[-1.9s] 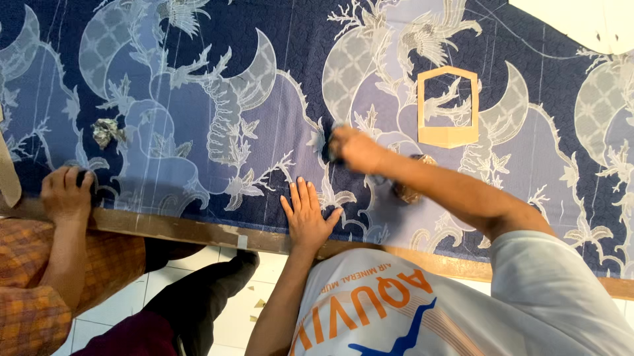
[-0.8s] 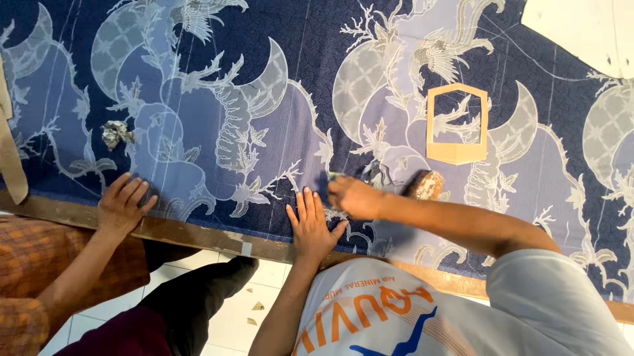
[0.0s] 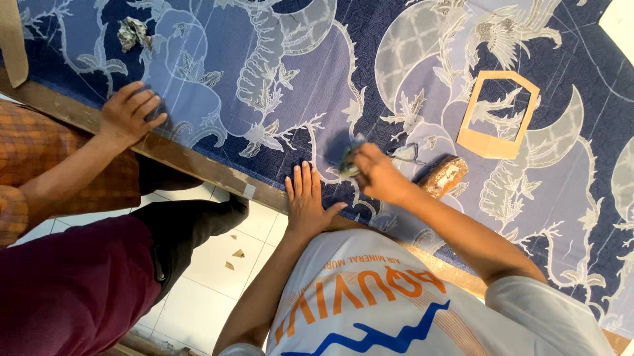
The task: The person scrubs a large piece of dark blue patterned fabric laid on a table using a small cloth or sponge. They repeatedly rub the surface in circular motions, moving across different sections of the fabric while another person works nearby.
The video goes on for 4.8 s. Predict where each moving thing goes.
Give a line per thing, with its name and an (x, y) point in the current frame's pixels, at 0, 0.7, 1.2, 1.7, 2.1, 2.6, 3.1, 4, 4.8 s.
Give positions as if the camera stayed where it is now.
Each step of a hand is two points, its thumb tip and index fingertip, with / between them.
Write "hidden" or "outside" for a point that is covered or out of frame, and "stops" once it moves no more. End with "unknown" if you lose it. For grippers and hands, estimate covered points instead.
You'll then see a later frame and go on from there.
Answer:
small crumpled cloth rag: (352, 161) (331, 169) (342, 129) (341, 129) (340, 125) (343, 135) (346, 143) (349, 137) (352, 140)
left hand: (345, 203)/(312, 167) (347, 212)/(315, 171) (338, 198)/(305, 160) (338, 192)/(303, 155) (338, 191)/(304, 154) (340, 199)/(306, 162) (341, 206)/(307, 169) (344, 200)/(310, 163) (342, 197)/(314, 164)
right hand: (358, 178)/(349, 164) (338, 189)/(331, 178) (346, 151)/(339, 137) (342, 141)/(339, 127) (341, 140)/(338, 126) (344, 151)/(342, 137) (346, 158)/(342, 143) (348, 152)/(346, 138) (348, 164)/(346, 138)

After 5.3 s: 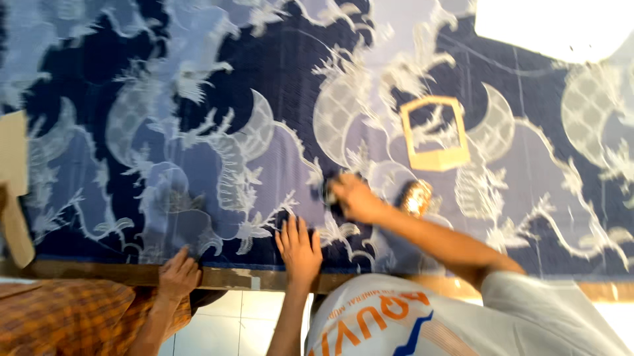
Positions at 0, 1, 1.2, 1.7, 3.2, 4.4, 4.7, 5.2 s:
small crumpled cloth rag: (333, 191) (341, 102) (331, 131) (332, 111) (365, 133) (337, 183) (366, 104) (348, 80)
left hand: (317, 234)/(300, 221) (342, 173)/(315, 152) (342, 172)/(315, 151) (343, 168)/(315, 146) (339, 196)/(320, 169) (287, 191)/(282, 170) (324, 114)/(312, 90) (353, 100)/(342, 65)
right hand: (346, 203)/(331, 185) (346, 113)/(339, 104) (340, 143)/(334, 137) (341, 128)/(339, 119) (367, 144)/(363, 127) (333, 190)/(344, 169) (363, 108)/(372, 91) (353, 93)/(352, 80)

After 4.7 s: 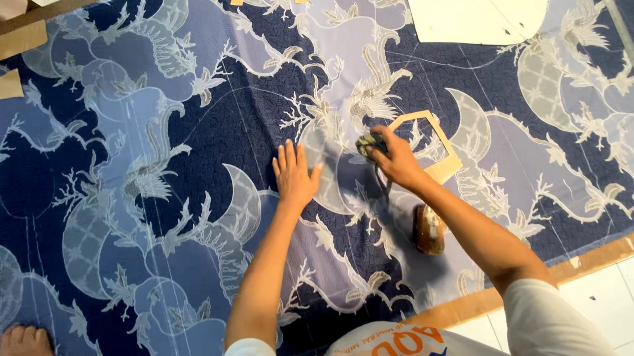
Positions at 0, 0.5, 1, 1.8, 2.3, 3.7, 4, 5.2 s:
small crumpled cloth rag: (369, 145) (323, 122) (326, 111) (312, 92) (294, 112) (278, 93) (269, 111) (250, 94)
left hand: (319, 165)/(297, 144) (335, 140)/(312, 109) (336, 137)/(309, 107) (324, 130)/(286, 110) (322, 129)/(284, 111) (308, 127)/(268, 112) (309, 129)/(268, 114) (279, 125)/(241, 116)
right hand: (368, 150)/(372, 131) (332, 133)/(327, 121) (329, 122)/(326, 115) (315, 100)/(309, 93) (305, 109)/(302, 106) (284, 99)/(277, 95) (275, 113)/(273, 109) (259, 99)/(248, 90)

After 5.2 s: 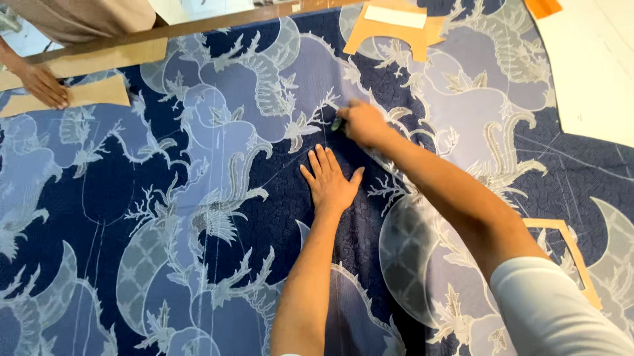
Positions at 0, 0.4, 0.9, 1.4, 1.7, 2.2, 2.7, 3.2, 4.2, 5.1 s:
small crumpled cloth rag: (340, 122) (362, 127) outside outside outside outside outside (287, 344) outside outside
left hand: (363, 167)/(323, 146) (358, 172)/(320, 149) (359, 169)/(327, 144) (257, 280)/(233, 258) (226, 304)/(204, 282) (220, 326)/(196, 304) outside/(239, 349) (296, 304)/(300, 278) (288, 325)/(297, 298) unknown
right hand: (348, 129)/(339, 117) (366, 128)/(363, 121) outside/(405, 351) outside outside outside outside (302, 353)/(290, 333) outside outside

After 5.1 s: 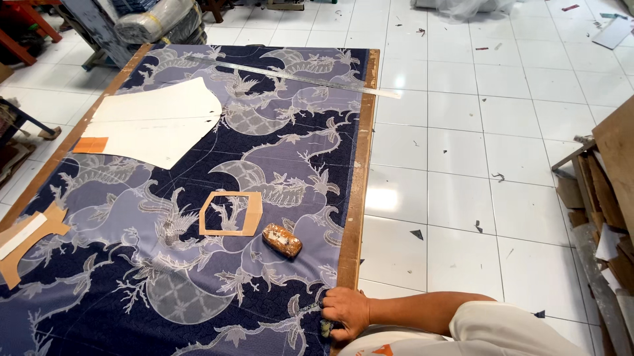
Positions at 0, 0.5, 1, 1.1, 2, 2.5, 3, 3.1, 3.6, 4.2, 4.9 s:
small crumpled cloth rag: (327, 318) (331, 311) (367, 233) (371, 204) (365, 201) (341, 206) (355, 135) (361, 126) (361, 124) (357, 128) (345, 144)
long metal ruler: (292, 75) (292, 75) (292, 75) (292, 75) (292, 75) (292, 75) outside outside outside outside outside
right hand: (336, 334)/(335, 318) (337, 320)/(333, 304) (371, 234)/(365, 233) (377, 207)/(372, 207) (375, 201)/(355, 187) (381, 122)/(377, 114) (392, 84)/(387, 78) (391, 79)/(386, 74) (368, 77)/(367, 73) (335, 92)/(324, 85) (335, 93)/(322, 86)

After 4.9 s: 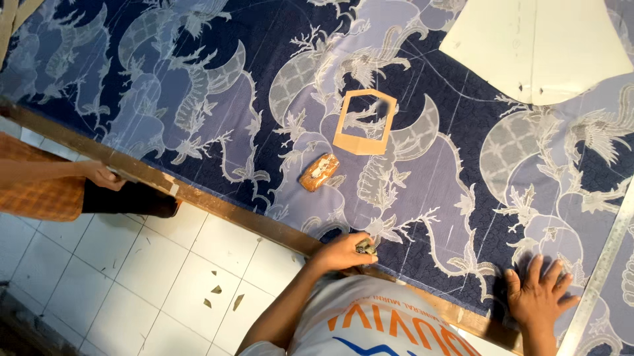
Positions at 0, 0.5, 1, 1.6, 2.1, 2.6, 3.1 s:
small crumpled cloth rag: (366, 246) (263, 228) (257, 216) (295, 244) (246, 210) (238, 213) (234, 248)
left hand: (375, 260)/(371, 245) (273, 233)/(276, 223) (260, 225)/(267, 201) (238, 196)/(250, 179) (209, 98)/(212, 81) (209, 104)/(213, 89) (225, 163)/(236, 153)
right hand: (508, 270)/(539, 254) (327, 236)/(333, 219) (246, 239)/(248, 210) (291, 250)/(293, 239) (240, 225)/(248, 203) (232, 225)/(243, 205) (226, 254)/(235, 242)

